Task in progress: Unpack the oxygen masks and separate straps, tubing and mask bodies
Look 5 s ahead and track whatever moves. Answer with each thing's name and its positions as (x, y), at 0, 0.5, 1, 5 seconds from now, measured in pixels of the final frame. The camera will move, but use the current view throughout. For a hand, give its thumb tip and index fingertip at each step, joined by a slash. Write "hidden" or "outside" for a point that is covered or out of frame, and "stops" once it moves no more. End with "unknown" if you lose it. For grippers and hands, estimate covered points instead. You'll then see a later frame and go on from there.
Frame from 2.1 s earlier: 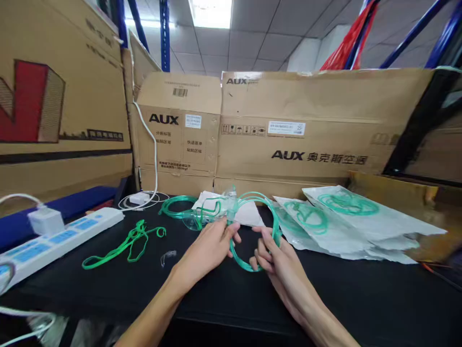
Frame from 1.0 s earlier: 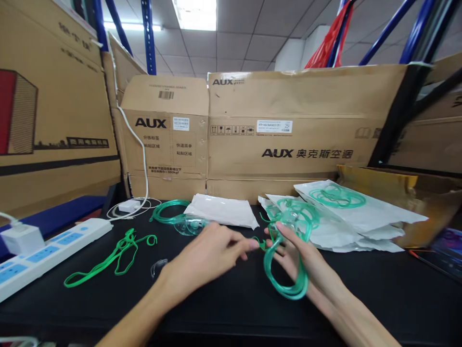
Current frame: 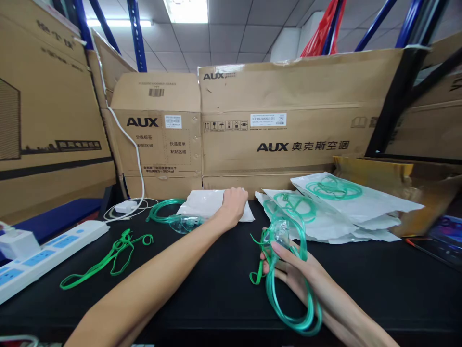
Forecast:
oxygen mask with coiled green tubing and strap: (285, 265) (284, 282) (284, 302) (295, 194)
white and clear packaging pouch: (215, 204) (243, 246) (258, 238) (312, 205)
left hand: (248, 207)/(244, 199) (254, 254)/(249, 257) (269, 264)/(280, 262) unknown

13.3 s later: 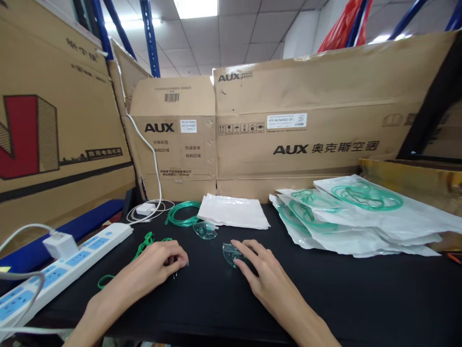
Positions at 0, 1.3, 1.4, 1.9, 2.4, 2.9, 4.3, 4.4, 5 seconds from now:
clear green mask body: (235, 254) (243, 260) (246, 257) (246, 256) (247, 256) (248, 248) (256, 252) stops
metal nose clip: (175, 265) (232, 254) (235, 250) (237, 248) (237, 246) (239, 236) (251, 242) stops
left hand: (185, 259)/(185, 267) (231, 255)/(235, 252) (234, 252)/(235, 249) (237, 249)/(237, 242) (236, 246)/(239, 243) (241, 232)/(236, 247) (246, 242)/(249, 246) (245, 241)/(248, 247) (241, 235)/(245, 247)
right hand: (239, 259)/(230, 242) (245, 263)/(242, 244) (245, 257)/(242, 242) (243, 250)/(237, 240) (243, 251)/(238, 240) (247, 249)/(245, 236) (255, 241)/(248, 240) (255, 241)/(249, 241) (251, 242)/(250, 244)

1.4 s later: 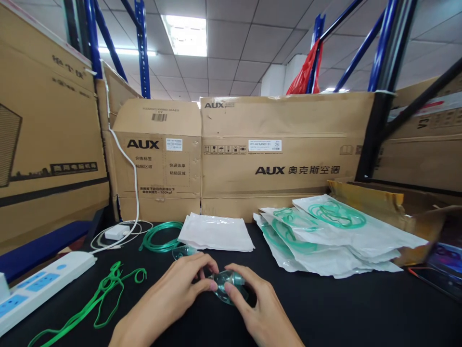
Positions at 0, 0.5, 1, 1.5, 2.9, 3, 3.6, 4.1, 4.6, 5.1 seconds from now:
clear green mask body: (229, 285) (229, 284) (229, 285) (231, 274) (239, 280) (239, 281) (238, 281) (239, 285) (242, 280) (244, 279)
metal nose clip: (216, 279) (218, 276) (218, 274) (220, 262) (233, 268) (234, 269) (233, 271) (230, 276) (236, 266) (237, 267)
left hand: (215, 282)/(216, 277) (218, 278)/(218, 269) (217, 274)/(220, 270) (222, 257)/(217, 275) (227, 269)/(230, 273) (226, 268)/(230, 275) (222, 261)/(226, 274) (222, 261)/(225, 274) (228, 261)/(232, 272) (229, 259)/(232, 270)
right hand: (226, 287)/(224, 269) (224, 278)/(218, 267) (224, 280)/(219, 266) (228, 277)/(227, 261) (237, 267)/(229, 266) (237, 267)/(231, 267) (232, 268)/(232, 270) (231, 276)/(234, 279) (240, 264)/(234, 266) (238, 267)/(238, 270)

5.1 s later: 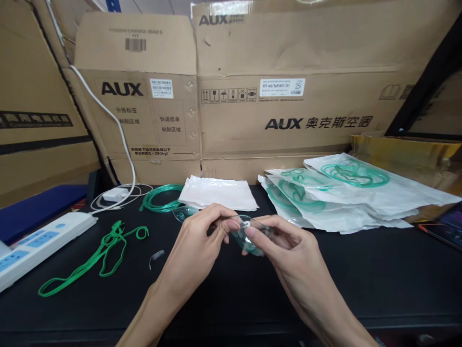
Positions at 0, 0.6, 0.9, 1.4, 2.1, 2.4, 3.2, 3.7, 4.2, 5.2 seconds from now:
clear green mask body: (250, 236) (252, 238) (251, 240) (257, 234) (258, 241) (257, 245) (258, 247) (249, 226) (242, 239) (238, 242)
metal nose clip: (244, 226) (244, 228) (248, 227) (254, 219) (253, 226) (254, 233) (252, 234) (241, 220) (233, 234) (230, 238)
green elastic strap: (116, 250) (116, 250) (116, 250) (116, 250) (116, 250) (116, 250) (116, 250) (116, 250) (116, 250) (108, 199)
left hand: (235, 218)/(238, 229) (235, 221)/(237, 231) (244, 226)/(242, 233) (241, 214)/(250, 223) (243, 224)/(250, 231) (244, 226)/(246, 235) (245, 228)/(250, 240) (244, 219)/(250, 235) (201, 232)/(206, 233) (114, 158)/(112, 153)
right hand: (246, 226)/(246, 229) (248, 229)/(247, 236) (253, 227)/(251, 235) (273, 212)/(261, 227) (269, 216)/(258, 239) (263, 222)/(252, 236) (264, 223)/(259, 242) (245, 226)/(243, 210) (231, 240)/(228, 232) (228, 247)/(224, 237)

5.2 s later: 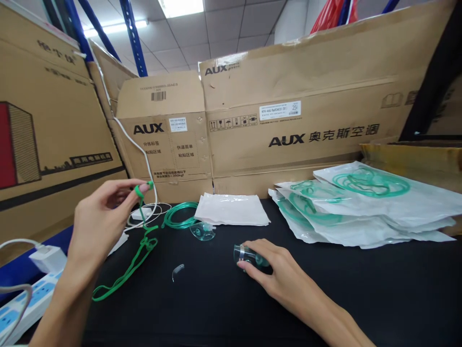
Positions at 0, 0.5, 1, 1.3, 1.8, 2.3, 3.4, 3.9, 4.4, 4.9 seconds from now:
clear green mask body: (250, 256) (269, 236) (262, 240) (265, 241) (261, 245) (257, 242) (256, 246) (251, 244) (248, 239) (239, 234)
metal nose clip: (242, 253) (264, 227) (259, 229) (263, 224) (259, 228) (254, 227) (250, 228) (246, 229) (247, 227) (238, 221)
green elastic strap: (145, 220) (249, 264) (244, 269) (245, 270) (243, 272) (242, 272) (241, 275) (241, 274) (242, 272) (242, 265)
left hand: (148, 188)/(146, 183) (231, 227)/(236, 229) (240, 240)/(232, 247) (243, 241)/(234, 251) (246, 243)/(246, 239) (245, 241)/(246, 243) (255, 251)/(254, 245) (256, 250)/(254, 243) (254, 252)/(256, 243) (238, 242)/(241, 235)
right hand: (241, 261)/(237, 251) (259, 229)/(260, 230) (255, 234)/(254, 240) (268, 229)/(251, 235) (263, 233)/(248, 238) (255, 232)/(248, 239) (251, 233)/(243, 241) (256, 246)/(250, 243) (257, 245)/(257, 253) (274, 231)/(275, 238)

